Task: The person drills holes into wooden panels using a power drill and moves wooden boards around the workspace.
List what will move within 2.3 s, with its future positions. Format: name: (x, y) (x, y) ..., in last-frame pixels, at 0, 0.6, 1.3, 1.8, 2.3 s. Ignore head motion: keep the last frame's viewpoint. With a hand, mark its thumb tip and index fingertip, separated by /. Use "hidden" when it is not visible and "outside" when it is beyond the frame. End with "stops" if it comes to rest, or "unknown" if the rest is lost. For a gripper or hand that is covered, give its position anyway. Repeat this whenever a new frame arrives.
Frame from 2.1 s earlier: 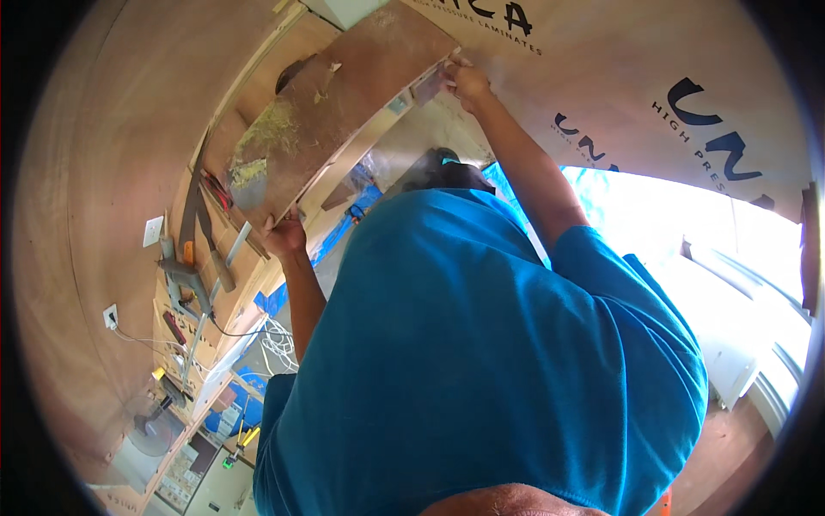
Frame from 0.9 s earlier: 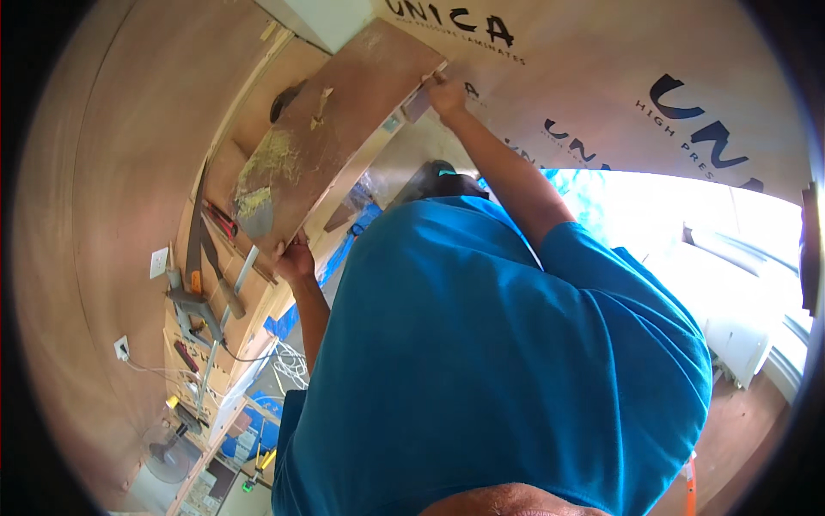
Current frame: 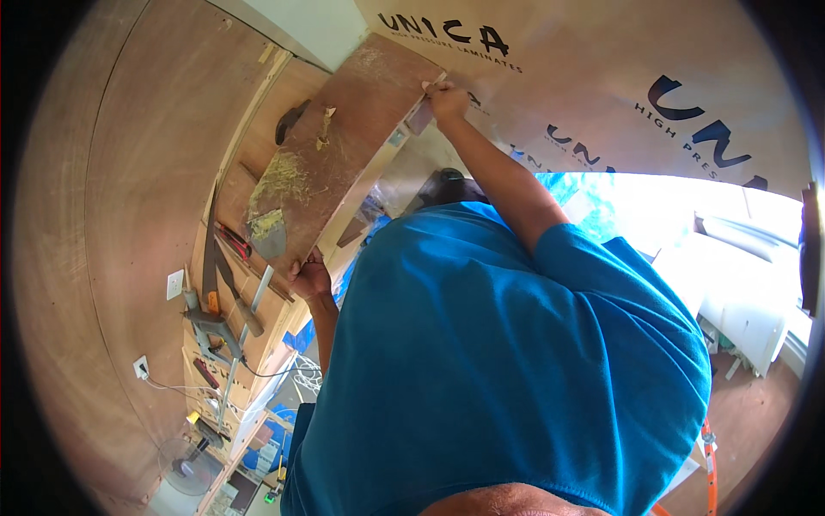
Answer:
glue-stained brown plywood board: (335, 150) (332, 149) (332, 150) (343, 177) (405, 210)
left hand: (297, 265)/(289, 244) (298, 268)/(287, 248) (296, 266)/(283, 249) (290, 295)/(278, 272) (303, 299)/(299, 277)
right hand: (424, 87)/(432, 94) (423, 89)/(433, 95) (426, 86)/(435, 91) (455, 118)/(463, 113) (542, 202)/(525, 201)

